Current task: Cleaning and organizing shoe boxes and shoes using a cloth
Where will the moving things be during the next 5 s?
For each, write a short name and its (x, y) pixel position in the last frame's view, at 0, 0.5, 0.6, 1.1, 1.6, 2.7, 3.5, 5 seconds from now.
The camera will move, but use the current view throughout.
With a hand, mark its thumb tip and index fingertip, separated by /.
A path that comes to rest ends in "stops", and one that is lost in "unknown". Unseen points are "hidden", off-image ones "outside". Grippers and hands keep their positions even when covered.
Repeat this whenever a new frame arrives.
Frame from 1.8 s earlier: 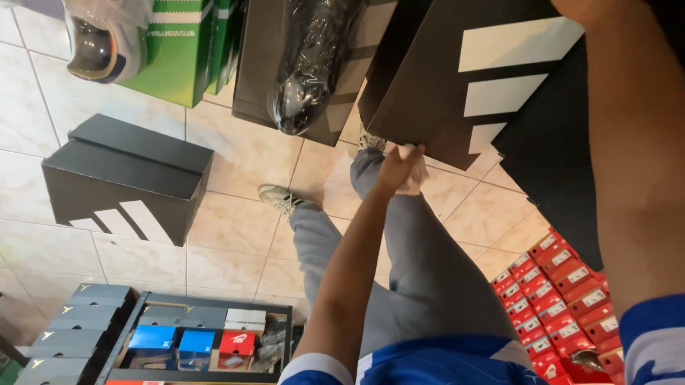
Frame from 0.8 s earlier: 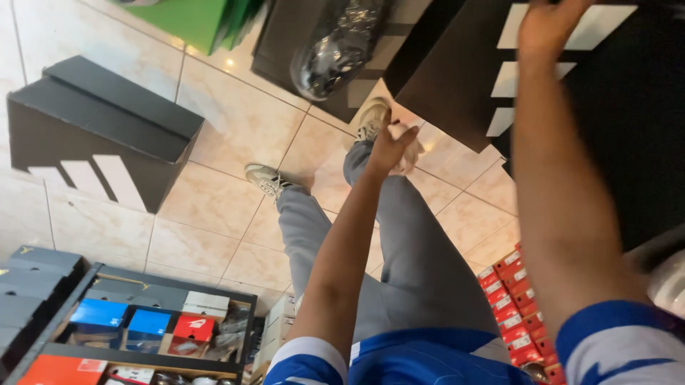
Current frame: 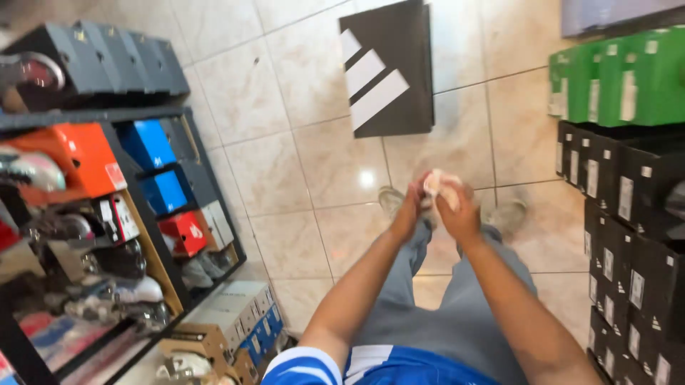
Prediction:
peach cleaning cloth: (441, 187) (367, 94) (373, 87) (338, 49) hidden (356, 27) (373, 97) (438, 82)
left hand: (411, 182)/(427, 170) (355, 110)/(342, 107) (357, 104)/(349, 103) (358, 107)/(338, 103) (358, 102)/(324, 99) (349, 105)/(339, 99) (345, 104)/(344, 100) (350, 91)/(349, 86)
right hand: (434, 195)/(438, 180) (371, 99)/(371, 72) (368, 100)/(364, 76) (341, 56)/(333, 39) (336, 17)/(334, 12) (360, 50)/(343, 34) (392, 115)/(374, 111) (428, 92)/(442, 90)

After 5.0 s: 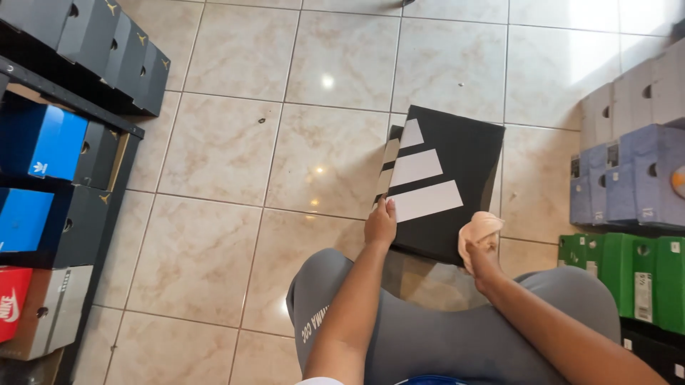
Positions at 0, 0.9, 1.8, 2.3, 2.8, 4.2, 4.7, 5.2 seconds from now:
peach cleaning cloth: (479, 233) (409, 229) (516, 207) (545, 237) (531, 227) (546, 175) (475, 230) (304, 206)
black Adidas shoe box: (442, 184) (442, 184) (480, 193) (460, 196) (455, 202) (475, 200) (457, 197) (421, 186)
left hand: (391, 201)/(386, 197) (405, 215)/(395, 193) (513, 196)/(531, 177) (532, 231)/(544, 196) (544, 221)/(573, 192) (570, 151)/(574, 143) (484, 238)/(493, 208) (307, 201)/(315, 190)
right hand: (469, 240)/(478, 243) (425, 219)/(437, 185) (600, 197)/(571, 178) (576, 226)/(563, 217) (576, 234)/(565, 218) (583, 226)/(580, 197) (575, 203)/(555, 177) (416, 224)/(414, 195)

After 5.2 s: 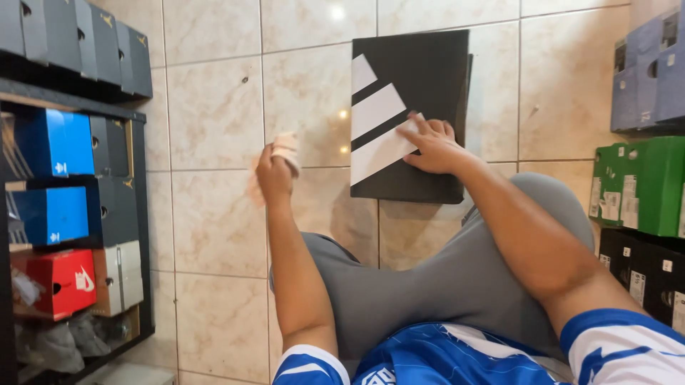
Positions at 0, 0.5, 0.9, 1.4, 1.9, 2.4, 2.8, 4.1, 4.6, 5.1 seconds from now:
peach cleaning cloth: (278, 160) (367, 169) (367, 142) (355, 150) (351, 157) (352, 158) (339, 201) outside outside outside
black Adidas shoe box: (409, 118) (398, 122) (413, 102) (408, 111) (406, 113) (408, 115) (417, 145) outside outside outside
left hand: (280, 155)/(288, 142) (355, 159)/(351, 152) (351, 142)/(355, 127) (357, 140)/(323, 116) (346, 133)/(331, 132) (347, 134)/(337, 135) (333, 174)/(314, 175) outside outside outside
right hand: (404, 162)/(402, 130) (413, 185)/(394, 148) (412, 159)/(422, 118) (432, 164)/(425, 126) (452, 118)/(482, 102) (459, 119)/(479, 120) (491, 155)/(505, 154) unknown

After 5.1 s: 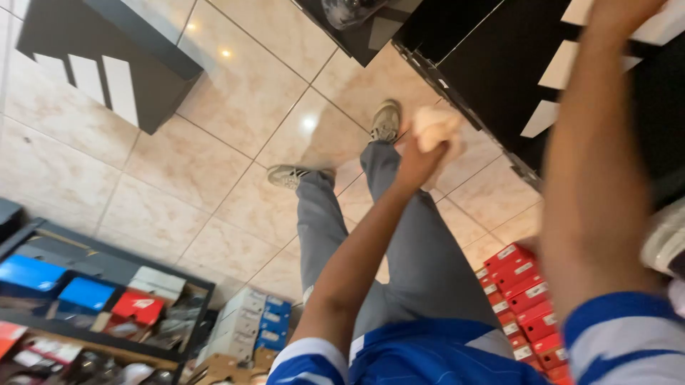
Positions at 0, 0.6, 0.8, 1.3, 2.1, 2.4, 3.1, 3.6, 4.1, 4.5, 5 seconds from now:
peach cleaning cloth: (436, 130) (223, 209) (163, 201) (59, 90) (24, 27) (41, 42) (87, 55) (112, 59) (120, 59) outside outside
left hand: (452, 144)/(430, 119) (219, 219)/(216, 204) (169, 219)/(166, 206) (131, 159)/(133, 153) (118, 111)/(109, 110) (116, 111)/(97, 117) (117, 111)/(100, 125) (121, 115)/(107, 113) (120, 102)/(114, 100) (105, 102)/(104, 104) (107, 104)/(103, 106)

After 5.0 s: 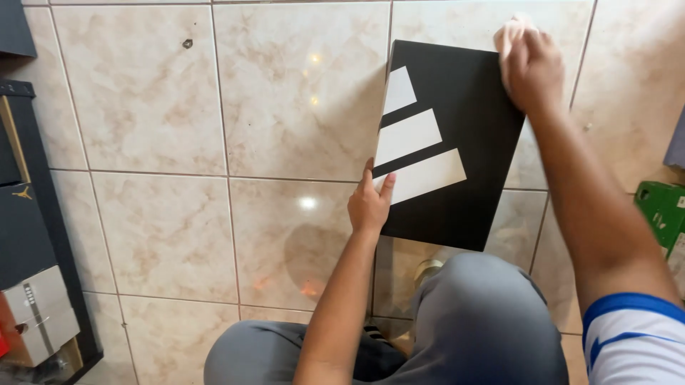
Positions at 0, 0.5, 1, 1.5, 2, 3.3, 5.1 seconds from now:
peach cleaning cloth: (514, 37) (465, 190) (457, 103) (534, 62) (484, 243) (574, 130) (359, 164)
black Adidas shoe box: (447, 144) (447, 144) (457, 140) (459, 140) (456, 135) (476, 141) (539, 149)
left hand: (393, 177)/(371, 160) (383, 168)/(376, 154) (381, 170)/(376, 156) (385, 170)/(378, 158) (387, 168)/(384, 166) (414, 172)/(395, 141) (391, 162)/(364, 102)
right hand: (518, 48)/(519, 35) (448, 227)/(430, 207) (424, 136)/(418, 109) (515, 77)/(547, 46) (470, 246)/(497, 226) (585, 103)/(566, 97) (355, 198)/(346, 183)

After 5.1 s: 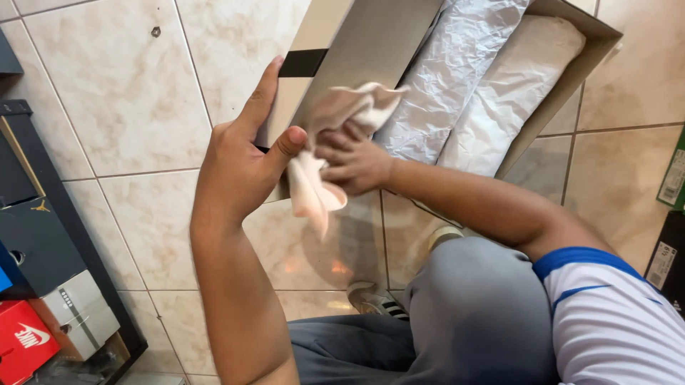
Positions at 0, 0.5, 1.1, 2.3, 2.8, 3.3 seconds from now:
peach cleaning cloth: (332, 139) (357, 106) (595, 220) outside hidden outside
black Adidas shoe box: (449, 86) (445, 78) (477, 91) outside hidden outside
left hand: (310, 133)/(278, 65) (342, 149)/(297, 70) (410, 135)/(374, 85) unknown
right hand: (334, 176)/(321, 162) (376, 103)/(367, 93) (569, 201)/(564, 199) outside unknown

